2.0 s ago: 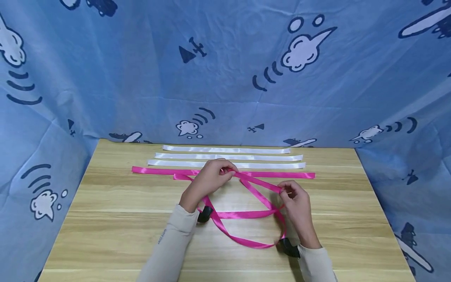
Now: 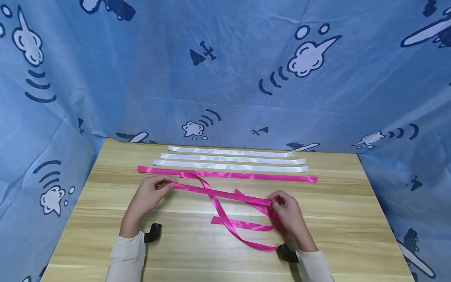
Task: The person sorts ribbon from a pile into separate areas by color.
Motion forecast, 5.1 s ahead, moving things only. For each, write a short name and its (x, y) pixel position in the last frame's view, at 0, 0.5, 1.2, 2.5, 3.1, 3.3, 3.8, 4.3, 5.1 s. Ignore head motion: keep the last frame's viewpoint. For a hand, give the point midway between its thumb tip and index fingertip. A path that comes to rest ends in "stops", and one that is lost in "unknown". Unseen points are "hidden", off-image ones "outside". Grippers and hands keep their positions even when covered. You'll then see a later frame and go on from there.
pink satin ribbon: (258, 201) (253, 208) (243, 200) (227, 186) stops
left hand: (183, 184) (177, 187) (161, 185) (136, 181) (132, 180) (133, 179) (136, 176) (144, 175) (153, 174)
right hand: (279, 201) (277, 209) (294, 203) (325, 188) (330, 186) (331, 186) (329, 183) (325, 183) (318, 184)

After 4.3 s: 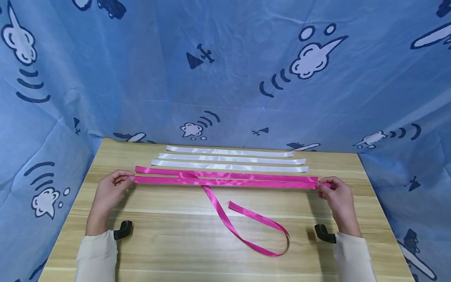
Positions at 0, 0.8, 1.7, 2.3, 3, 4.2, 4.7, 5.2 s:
pink satin ribbon: (252, 245) (252, 245) (252, 245) (252, 245) (252, 245) (241, 240) (240, 231) (243, 224)
left hand: (142, 175) (151, 175) (149, 175) (152, 179) (207, 198) (234, 230) (237, 228) (235, 223)
right hand: (325, 184) (319, 185) (325, 186) (315, 186) (273, 205) (243, 236) (249, 232) (256, 223)

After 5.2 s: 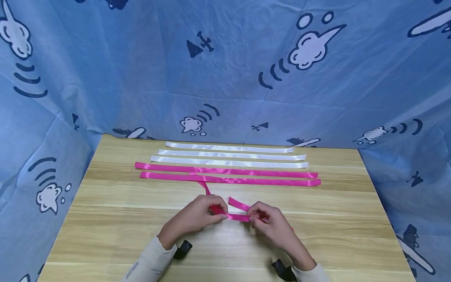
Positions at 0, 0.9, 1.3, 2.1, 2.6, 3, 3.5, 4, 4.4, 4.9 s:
pink satin ribbon: (242, 219) (243, 206) (241, 199) (238, 191) (237, 190) (234, 188) (230, 187) (224, 185) (219, 183) (217, 185)
left hand: (235, 217) (224, 207) (206, 198) (174, 189) (158, 186) (145, 184) (129, 182) (110, 179) (99, 178) (93, 179)
right hand: (256, 217) (269, 204) (280, 198) (300, 190) (307, 188) (310, 187) (316, 185) (322, 185) (330, 184) (342, 183)

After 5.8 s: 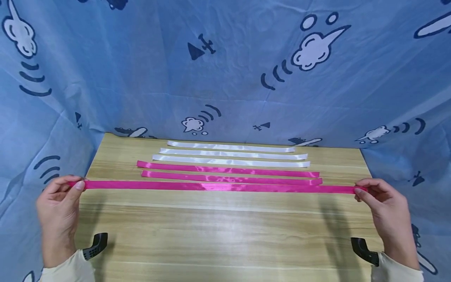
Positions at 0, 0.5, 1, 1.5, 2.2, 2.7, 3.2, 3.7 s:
left hand: (90, 179) (89, 179) (93, 177) (107, 176) (127, 178) (135, 180) stops
right hand: (362, 185) (364, 184) (360, 185) (349, 185) (334, 189) stops

